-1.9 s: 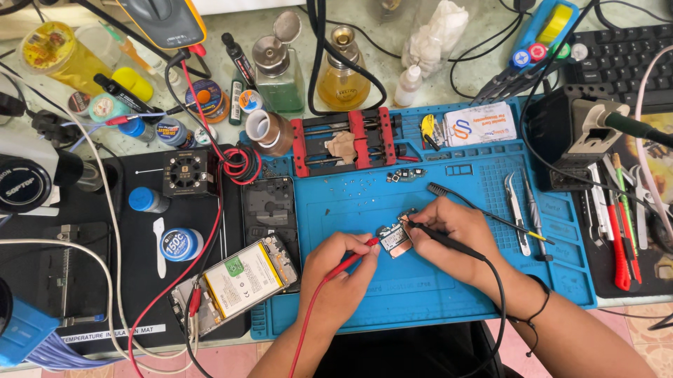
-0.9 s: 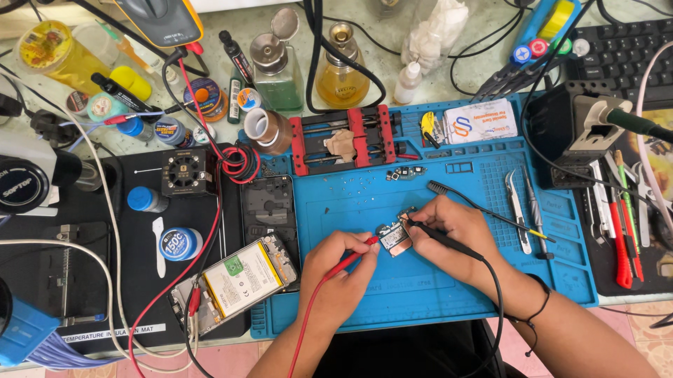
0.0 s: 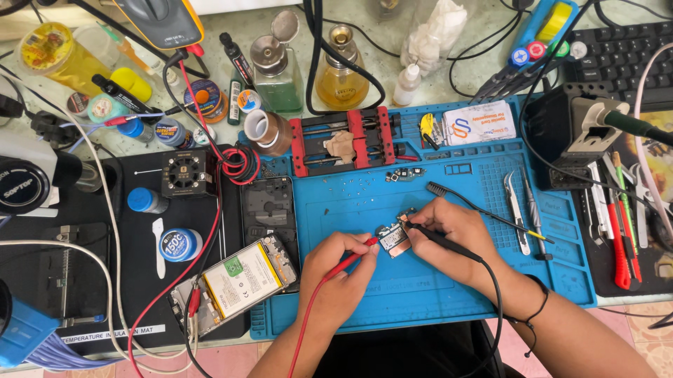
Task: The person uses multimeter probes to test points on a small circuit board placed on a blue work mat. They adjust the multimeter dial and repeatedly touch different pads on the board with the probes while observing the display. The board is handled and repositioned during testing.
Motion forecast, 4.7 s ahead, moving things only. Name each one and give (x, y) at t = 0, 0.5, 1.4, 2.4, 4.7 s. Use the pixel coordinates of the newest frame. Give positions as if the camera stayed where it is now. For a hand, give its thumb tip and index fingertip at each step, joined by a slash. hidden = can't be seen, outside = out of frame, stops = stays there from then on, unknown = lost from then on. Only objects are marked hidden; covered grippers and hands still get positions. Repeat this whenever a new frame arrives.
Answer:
black multimeter probe: (443, 240) (443, 240) (444, 240) (459, 224) (459, 224)
right hand: (414, 237)/(415, 229) (414, 237)/(416, 229) (414, 234)/(416, 227) (495, 224)/(494, 196) outside

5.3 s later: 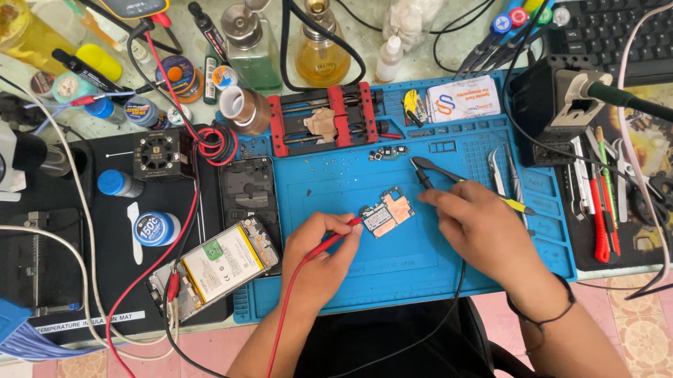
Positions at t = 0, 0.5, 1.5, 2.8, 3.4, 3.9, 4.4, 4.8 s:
black multimeter probe: (434, 195) (514, 242) (429, 249) (421, 248) (416, 247) (416, 248) (463, 230) (449, 195)
right hand: (443, 218)/(427, 198) (497, 229)/(497, 214) (406, 243)/(412, 233) (398, 242)/(403, 231) (394, 243)/(400, 232) (393, 243)/(399, 232) (431, 227)/(426, 211) (411, 203)/(412, 202)

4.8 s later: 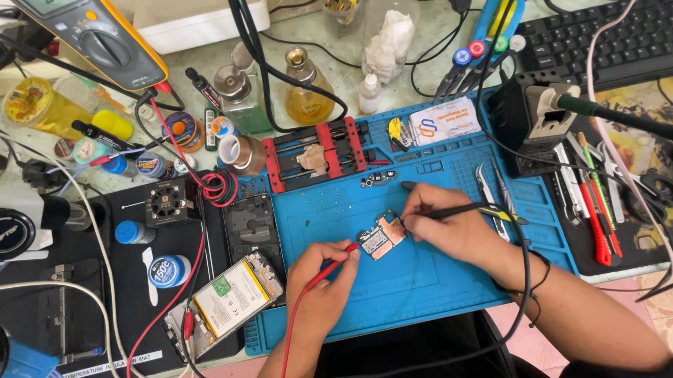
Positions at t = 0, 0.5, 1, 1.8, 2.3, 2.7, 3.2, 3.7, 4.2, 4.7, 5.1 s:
black multimeter probe: (446, 212) (440, 230) (435, 230) (431, 229) (434, 230) (436, 234) (459, 248) (454, 250) (471, 243) (467, 241) (465, 239)
right hand: (410, 223)/(411, 221) (403, 237)/(408, 233) (399, 239)/(405, 235) (397, 238)/(401, 233) (398, 239)/(403, 234) (397, 242)/(401, 234) (420, 252)/(424, 243) (416, 253)/(421, 242) (431, 239)/(436, 232) stops

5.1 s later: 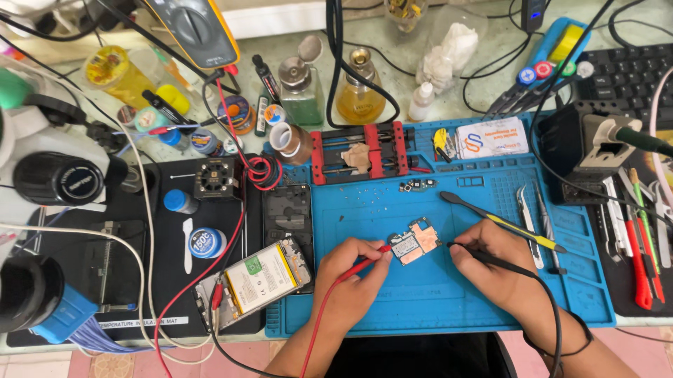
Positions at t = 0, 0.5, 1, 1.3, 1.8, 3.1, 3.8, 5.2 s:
black multimeter probe: (494, 260) (486, 259) (487, 261) (487, 262) (500, 260) (488, 255) (481, 255) (499, 261)

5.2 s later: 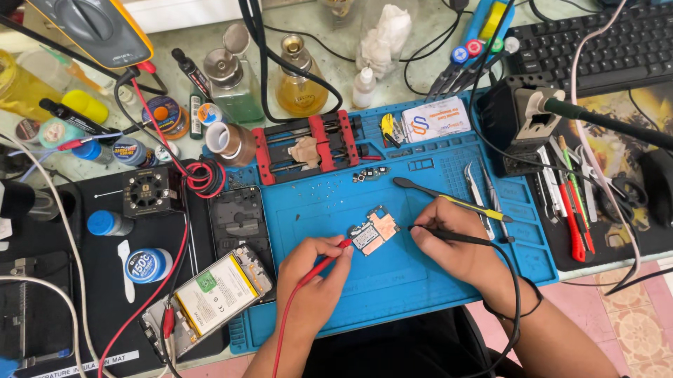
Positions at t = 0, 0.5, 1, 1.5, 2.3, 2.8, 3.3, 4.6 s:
red multimeter probe: (325, 262) (324, 263) (325, 263) (325, 265) (324, 263) (324, 264) (325, 264) (338, 368)
black multimeter probe: (454, 236) (453, 237) (455, 238) (453, 239) (451, 239) (451, 239) (454, 240) (389, 359)
left hand: (350, 253)/(336, 253) (349, 252)/(335, 253) (348, 253)/(335, 253) (350, 253)/(337, 252) (349, 252)/(335, 252) (349, 252)/(335, 253) (349, 253)/(336, 253) outside/(402, 332)
right hand: (416, 234)/(421, 228) (414, 235)/(421, 229) (416, 237)/(422, 230) (415, 238)/(420, 231) (412, 237)/(419, 231) (413, 239)/(419, 232) (415, 239)/(421, 233) (382, 334)/(398, 317)

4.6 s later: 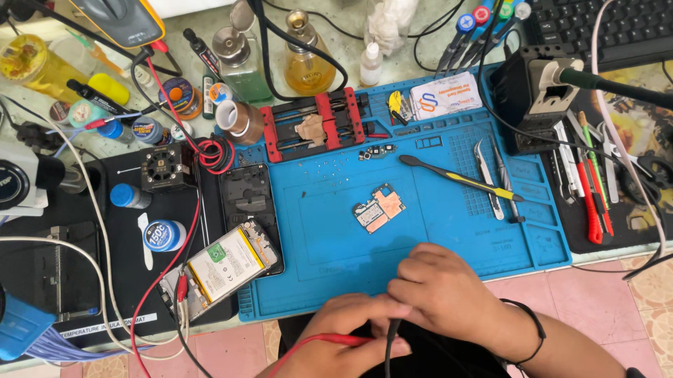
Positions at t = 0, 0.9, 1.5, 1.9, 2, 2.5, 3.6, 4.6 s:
red multimeter probe: (342, 339) outside hidden hidden hidden hidden hidden hidden
black multimeter probe: (392, 333) (282, 344) (244, 348) hidden hidden hidden hidden hidden
phone frame with battery: (219, 269) (219, 269) (219, 269) (219, 269) (219, 269) (219, 271) (388, 258) (381, 258)
white leads with alligator clips: (182, 287) (182, 287) (182, 287) (182, 287) (182, 287) (185, 283) (342, 247) (343, 245)
left hand: (401, 359)/(405, 307) outside (248, 349)/(237, 346) (252, 341)/(221, 335) (245, 333)/(214, 333) (223, 332)/(225, 331) (164, 320)/(141, 317) (345, 242)/(342, 218)
right hand: (386, 310)/(403, 294) (401, 282)/(403, 268) (406, 278)/(407, 266) (382, 284)/(381, 258) (356, 281)/(349, 247) (267, 289)/(222, 231) (416, 290)/(391, 226) (394, 273)/(382, 223)

